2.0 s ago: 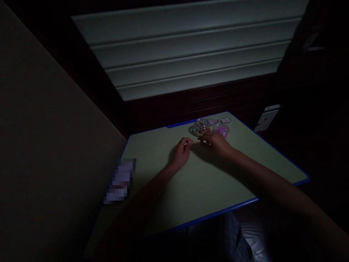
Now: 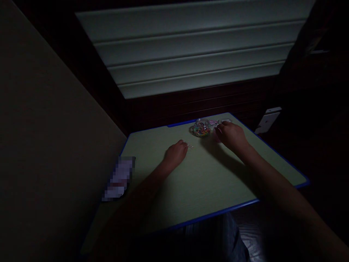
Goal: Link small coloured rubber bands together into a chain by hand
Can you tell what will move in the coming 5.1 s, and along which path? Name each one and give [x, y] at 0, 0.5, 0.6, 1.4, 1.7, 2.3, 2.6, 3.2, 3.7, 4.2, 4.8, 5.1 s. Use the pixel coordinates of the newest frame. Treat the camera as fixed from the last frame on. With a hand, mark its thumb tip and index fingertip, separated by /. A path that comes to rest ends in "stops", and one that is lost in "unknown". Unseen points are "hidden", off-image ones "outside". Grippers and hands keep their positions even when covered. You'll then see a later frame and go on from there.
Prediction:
small rubber band chain: [190, 147] [190, 145] [189, 143] [198, 142] [189, 145] [192, 146] [192, 147] [190, 145] [195, 142] [195, 141] [189, 146] [190, 146]
left hand: [187, 147]/[186, 148] [184, 144]/[186, 144] [187, 145]/[188, 143] [191, 148]/[193, 146] [185, 144]/[186, 143] [187, 148]/[189, 147] [186, 148]/[188, 148] [185, 142]/[187, 141] [192, 138]/[193, 139] [194, 139]/[194, 140] [185, 143]/[187, 144] [187, 147]/[189, 147]
right hand: [216, 129]/[220, 130] [209, 135]/[209, 133] [206, 140]/[202, 134] [207, 140]/[207, 141] [227, 126]/[227, 127] [219, 127]/[221, 129] [217, 129]/[218, 129] [211, 134]/[211, 133] [198, 144]/[197, 144] [199, 144]/[197, 144] [229, 127]/[228, 128] [227, 126]/[226, 128]

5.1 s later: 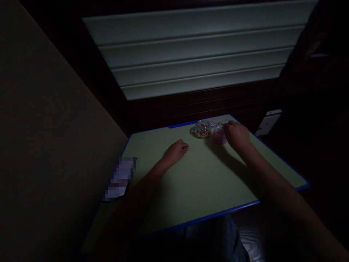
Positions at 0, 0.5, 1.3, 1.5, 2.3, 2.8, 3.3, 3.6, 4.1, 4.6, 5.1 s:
small rubber band chain: [191, 148] [191, 147] [197, 145] [193, 145] [190, 148] [196, 144] [197, 143] [189, 143] [180, 142] [182, 141] [197, 144]
left hand: [188, 148]/[189, 148] [188, 147]/[190, 148] [195, 147]/[197, 148] [192, 146]/[194, 147] [187, 149]/[188, 150] [189, 150]/[192, 149] [190, 151]/[193, 148] [187, 146]/[189, 145] [176, 142]/[177, 144] [180, 143]/[180, 145] [189, 148]/[192, 145]
right hand: [227, 128]/[226, 129] [218, 131]/[218, 132] [206, 145]/[204, 146] [215, 136]/[213, 136] [225, 129]/[224, 130] [203, 146]/[200, 144] [208, 143]/[206, 143] [225, 129]/[224, 130] [227, 128]/[225, 126] [222, 129]/[222, 128] [203, 145]/[200, 142]

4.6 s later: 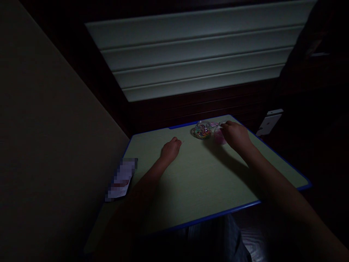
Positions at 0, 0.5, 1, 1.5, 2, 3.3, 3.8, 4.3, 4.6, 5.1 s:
small rubber band chain: [182, 142] [197, 144] [197, 146] [185, 143] [180, 146] [183, 142] [185, 139] [195, 145] [193, 143] [186, 141]
left hand: [181, 144]/[181, 145] [189, 149]/[193, 146] [191, 151]/[195, 148] [184, 144]/[184, 145] [179, 144]/[178, 146] [182, 144]/[182, 146] [184, 142]/[185, 142] [189, 147]/[192, 146] [189, 147]/[192, 145] [185, 142]/[186, 141]
right hand: [222, 129]/[222, 128] [203, 145]/[200, 142] [201, 148]/[198, 149] [226, 128]/[226, 130] [222, 129]/[221, 127] [216, 132]/[217, 131] [212, 136]/[211, 135] [200, 147]/[199, 147] [216, 134]/[216, 136] [226, 129]/[227, 131]

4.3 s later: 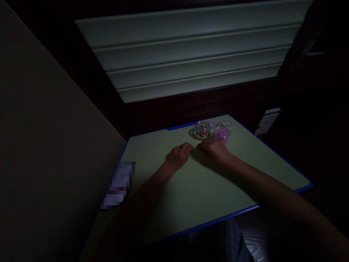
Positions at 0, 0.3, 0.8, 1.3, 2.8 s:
small rubber band chain: [195, 146] [192, 145] [185, 142] [181, 142] [194, 146]
left hand: [188, 149]/[191, 147] [188, 149]/[191, 147] [183, 144]/[185, 143] [180, 145]/[180, 144] [189, 151]/[192, 148]
right hand: [199, 149]/[199, 149] [216, 135]/[216, 137] [226, 130]/[227, 131] [222, 128]/[224, 128] [224, 130]/[223, 131]

